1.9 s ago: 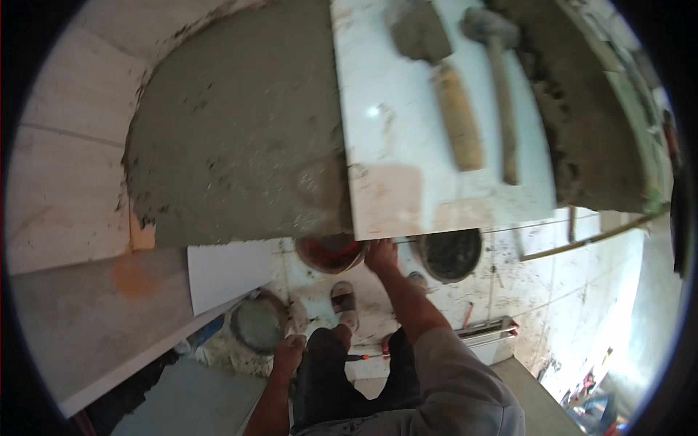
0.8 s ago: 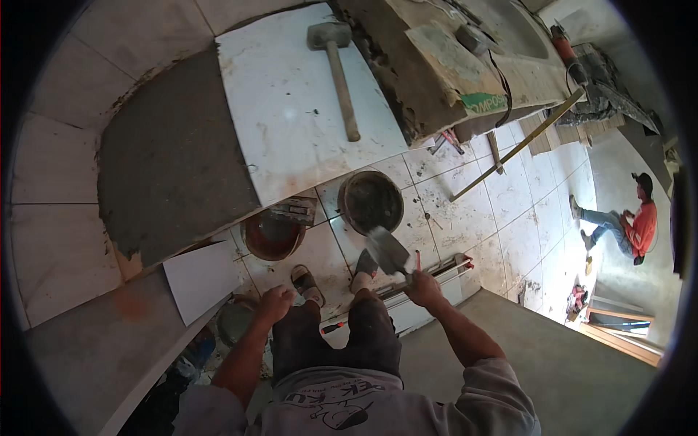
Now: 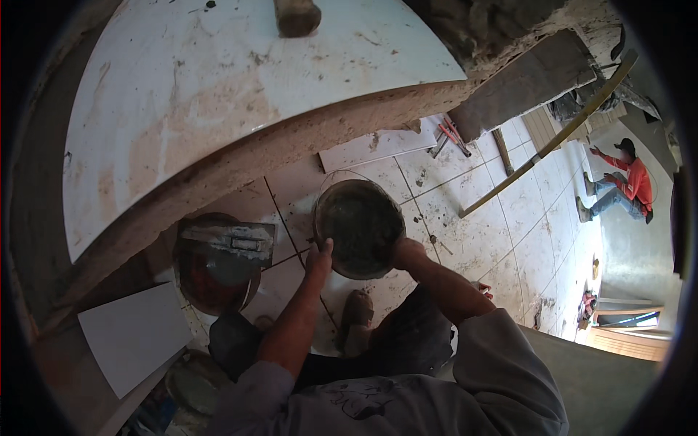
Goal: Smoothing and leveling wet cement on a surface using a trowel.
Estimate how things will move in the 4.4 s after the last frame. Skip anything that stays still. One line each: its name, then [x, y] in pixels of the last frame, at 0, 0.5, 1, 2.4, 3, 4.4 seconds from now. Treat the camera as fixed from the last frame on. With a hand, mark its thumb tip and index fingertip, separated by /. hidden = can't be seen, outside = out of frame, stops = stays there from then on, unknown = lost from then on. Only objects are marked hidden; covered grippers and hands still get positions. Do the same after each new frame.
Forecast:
wooden-handled masonry trowel: [386, 246] [373, 239] [372, 237] [360, 246] [392, 251] [95, 77]
black cement bucket: [359, 228] [359, 226] [362, 226] [356, 227] [351, 240] [351, 240]
left hand: [331, 241]/[327, 242] [326, 236]/[321, 236] [332, 231]/[318, 230] [323, 230]/[321, 231] [263, 290]/[267, 283] [129, 384]/[139, 381]
right hand: [394, 261]/[398, 253] [367, 254]/[369, 255] [364, 260]/[366, 255] [355, 265]/[359, 266] [400, 286]/[402, 282] [57, 141]/[65, 102]

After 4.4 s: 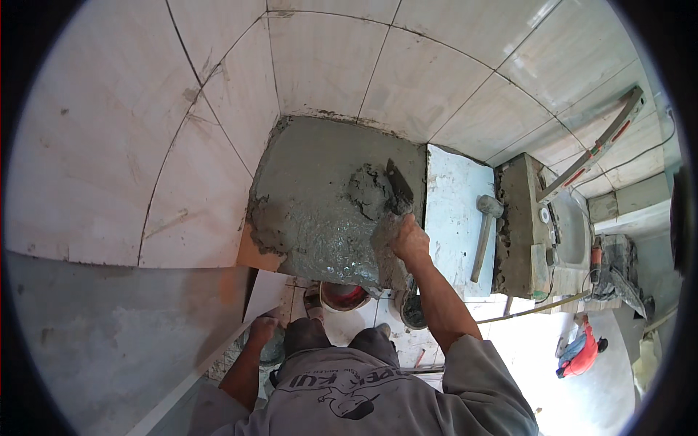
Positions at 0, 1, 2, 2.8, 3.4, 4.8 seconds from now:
wooden-handled masonry trowel: [402, 198] [468, 299] [426, 314] [419, 337] [396, 330] [466, 350]
black cement bucket: [413, 310] [413, 310] [421, 303] [423, 319] [425, 321] [417, 310]
left hand: [278, 320]/[276, 321] [328, 313]/[321, 310] [402, 301]/[392, 294] [406, 313]/[407, 305] [405, 310]/[405, 304] [383, 330]/[374, 326]
right hand: [399, 236]/[409, 224] [462, 326]/[461, 320] [426, 320]/[429, 317] [418, 343]/[418, 343] [390, 336]/[390, 337] [459, 375]/[462, 372]

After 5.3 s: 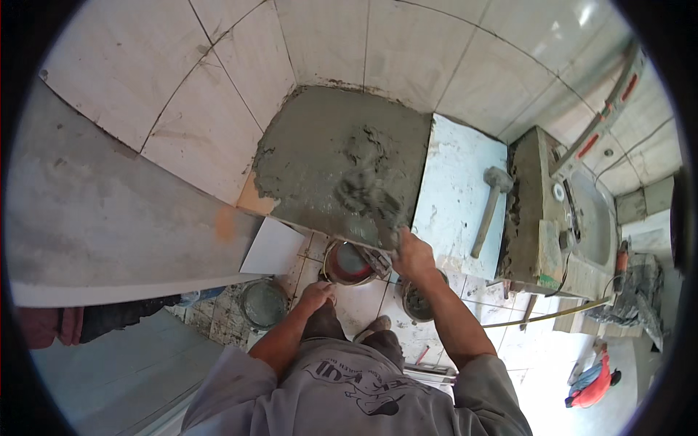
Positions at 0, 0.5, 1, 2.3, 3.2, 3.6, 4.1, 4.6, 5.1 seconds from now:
wooden-handled masonry trowel: [384, 214] [378, 203] [372, 223] [362, 234] [340, 245] [343, 263] [412, 309] [416, 299] [416, 299]
left hand: [333, 287]/[333, 288] [296, 270]/[296, 272] [296, 275]/[296, 278] [304, 307]/[303, 306] [300, 309]/[298, 307] [310, 298]/[311, 300] [310, 308]/[310, 309] [354, 310]/[351, 309] [303, 324]/[301, 326]
right hand: [395, 252]/[402, 236] [374, 236]/[383, 220] [360, 242]/[366, 236] [347, 257]/[362, 254] [346, 261]/[359, 255] [364, 280]/[366, 273] [410, 332]/[416, 329] [430, 309]/[437, 306] [362, 267]/[370, 261]

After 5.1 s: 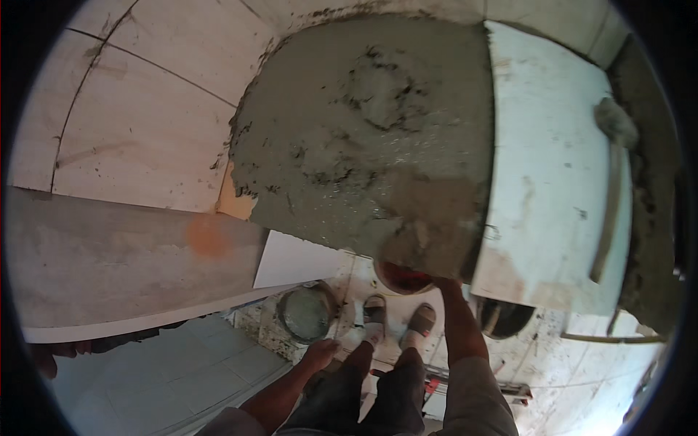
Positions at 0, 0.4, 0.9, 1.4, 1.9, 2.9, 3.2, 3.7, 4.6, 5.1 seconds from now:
rectangular steel finishing trowel: [441, 275] [439, 281] [393, 282] [418, 103] [460, 82] [455, 96] [423, 98] [462, 84] [425, 88] [410, 97]
left hand: [339, 347]/[338, 348] [345, 348]/[346, 346] [343, 324]/[344, 320] [303, 289]/[308, 284] [306, 281]/[312, 280] [290, 282]/[294, 286] [290, 276]/[294, 279] [289, 281]/[294, 283] [291, 278]/[296, 283] [307, 279]/[311, 277]
right hand: [423, 269]/[435, 260] [428, 286]/[440, 275] [413, 326]/[449, 288] [429, 113]/[470, 103] [463, 79]/[485, 78] [454, 85]/[461, 102] [424, 78]/[447, 103] [454, 72]/[476, 98] [418, 70]/[441, 89] [409, 77]/[437, 92]

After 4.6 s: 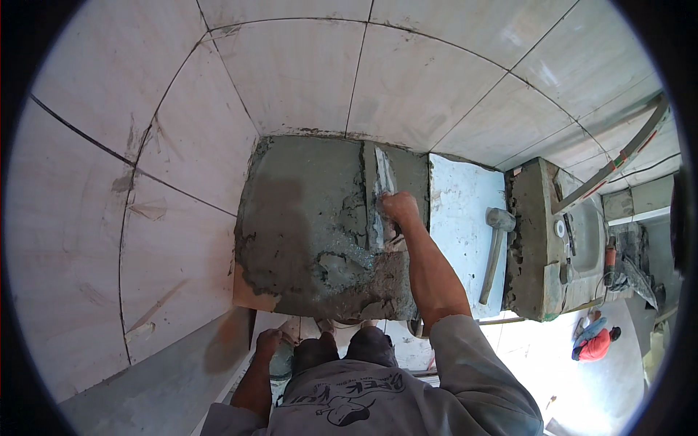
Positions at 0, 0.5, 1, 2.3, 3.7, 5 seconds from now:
rectangular steel finishing trowel: [381, 197] [371, 206] [361, 234] [344, 311] [374, 308] [354, 323]
left hand: [278, 333]/[280, 335] [293, 331]/[293, 328] [282, 332]/[284, 332] [299, 365]/[297, 362] [299, 370]/[298, 366] [297, 359]/[296, 356]
right hand: [383, 194]/[394, 202] [378, 202]/[393, 207] [371, 237]/[387, 234] [346, 321]/[364, 315] [378, 312]/[390, 308] [356, 334]/[370, 327]

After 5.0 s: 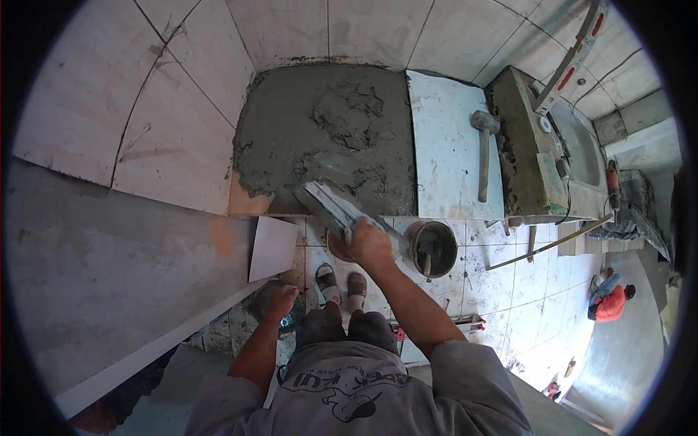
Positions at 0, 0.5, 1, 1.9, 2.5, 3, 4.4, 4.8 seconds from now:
rectangular steel finishing trowel: [347, 221] [394, 223] [395, 244] [316, 243] [354, 220] [317, 259] [328, 211] [379, 147]
left hand: [296, 289]/[296, 289] [291, 286]/[290, 286] [292, 289]/[290, 289] [282, 303]/[282, 302] [283, 300]/[283, 300] [284, 303]/[285, 304] [293, 302]/[293, 301] [295, 291]/[295, 292]
right hand: [350, 232]/[365, 227] [396, 231]/[408, 235] [394, 257]/[405, 259] [319, 248]/[335, 248] [343, 235]/[348, 237] [325, 275]/[336, 266] [346, 226]/[355, 206] [382, 155]/[398, 152]

